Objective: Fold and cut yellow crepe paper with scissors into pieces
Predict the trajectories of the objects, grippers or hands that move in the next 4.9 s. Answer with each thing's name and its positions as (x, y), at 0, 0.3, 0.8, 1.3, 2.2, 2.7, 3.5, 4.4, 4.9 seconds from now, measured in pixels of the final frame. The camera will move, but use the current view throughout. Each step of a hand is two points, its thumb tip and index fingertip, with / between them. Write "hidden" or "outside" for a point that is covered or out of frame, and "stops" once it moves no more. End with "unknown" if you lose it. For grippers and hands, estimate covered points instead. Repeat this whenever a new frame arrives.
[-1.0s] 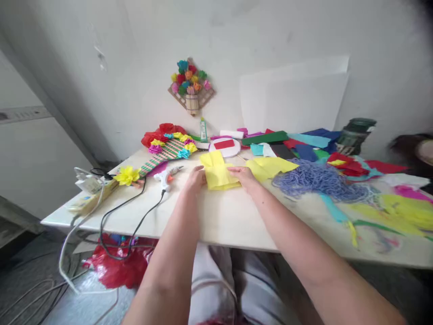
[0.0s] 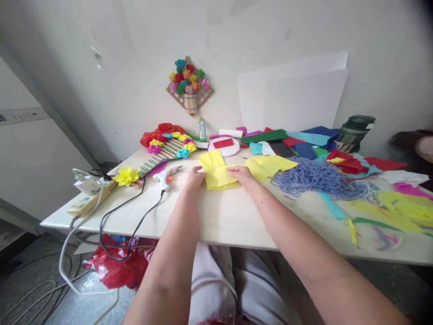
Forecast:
right hand: (228, 173)/(226, 169) (230, 173)/(226, 172) (229, 175)/(227, 174) (231, 176)/(230, 176) (219, 179)/(215, 170) (215, 185)/(214, 176) stops

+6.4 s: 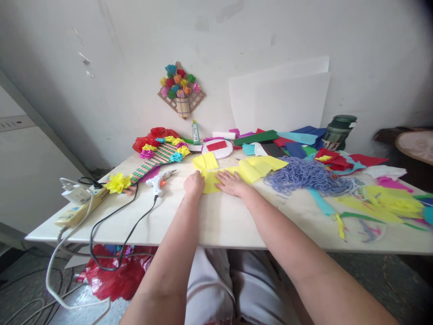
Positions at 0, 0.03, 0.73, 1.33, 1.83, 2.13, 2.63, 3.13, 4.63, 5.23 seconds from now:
left hand: (202, 178)/(201, 177) (202, 178)/(201, 177) (201, 177)/(199, 178) (209, 180)/(198, 179) (210, 182)/(198, 179) (210, 182)/(199, 179) (211, 183)/(199, 179) (211, 182)/(199, 178) (198, 180)/(197, 182) (199, 179)/(199, 180)

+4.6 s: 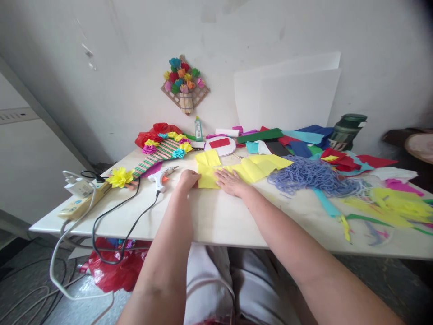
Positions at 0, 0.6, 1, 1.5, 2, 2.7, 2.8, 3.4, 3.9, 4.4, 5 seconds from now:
left hand: (200, 176)/(200, 179) (202, 176)/(202, 177) (209, 178)/(203, 178) (207, 180)/(206, 172) (213, 181)/(213, 174) (214, 170)/(213, 173) (210, 170)/(212, 171) (207, 173)/(209, 169) (208, 174)/(210, 170) (212, 174)/(210, 169) (215, 179)/(212, 171)

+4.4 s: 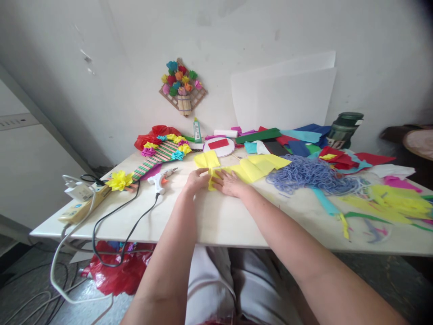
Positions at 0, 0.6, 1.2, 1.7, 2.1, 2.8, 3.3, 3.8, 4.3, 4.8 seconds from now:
left hand: (210, 175)/(209, 170) (214, 180)/(211, 172) (216, 184)/(212, 172) (218, 185)/(212, 172) (214, 182)/(218, 177) (217, 185)/(216, 175) (212, 180)/(208, 172) (212, 182)/(210, 183) (218, 178)/(220, 178) (217, 179)/(219, 180)

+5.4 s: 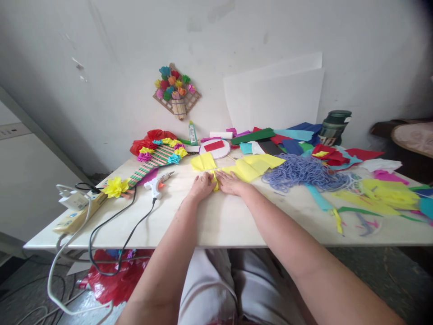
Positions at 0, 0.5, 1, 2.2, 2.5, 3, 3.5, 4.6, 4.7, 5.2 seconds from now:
long yellow crepe paper strip: (244, 169) (244, 169) (243, 169) (247, 168) (247, 167) (246, 167) (242, 165) (234, 164) stops
right hand: (219, 185)/(214, 174) (217, 182)/(213, 174) (216, 184)/(215, 174) (215, 184)/(215, 174) (215, 182)/(217, 171) (216, 178)/(217, 167) (222, 169)/(220, 160) (256, 159)/(257, 152) (258, 162)/(260, 158) (265, 164)/(262, 164)

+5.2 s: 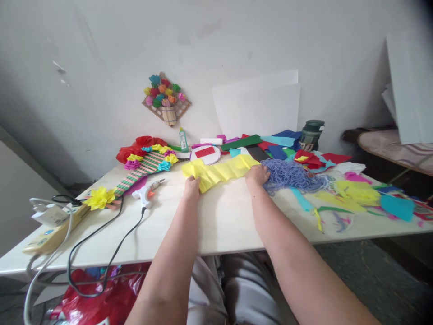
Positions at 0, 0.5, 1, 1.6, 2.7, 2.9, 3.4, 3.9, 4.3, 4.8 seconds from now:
long yellow crepe paper strip: (227, 169) (219, 160) (221, 165) (222, 165) (218, 167) (218, 167) (215, 162) (216, 167) (214, 164) (212, 167)
dark-handled scissors: hidden hidden hidden (242, 172) (242, 174) (242, 173) (239, 168) (238, 169) (232, 168) (223, 173)
left hand: (202, 176)/(201, 174) (198, 174)/(198, 173) (196, 176)/(197, 174) (196, 175)/(196, 174) (196, 175)/(196, 171) (196, 175)/(196, 170) (193, 174)/(194, 169) stops
right hand: (254, 169)/(251, 169) (244, 159)/(241, 158) (246, 169)/(247, 168) (245, 171)/(246, 169) (232, 172)/(239, 176) (232, 170)/(239, 176) (235, 161)/(235, 169) (235, 163)/(237, 171) (235, 159)/(230, 168) (222, 171)/(221, 177)

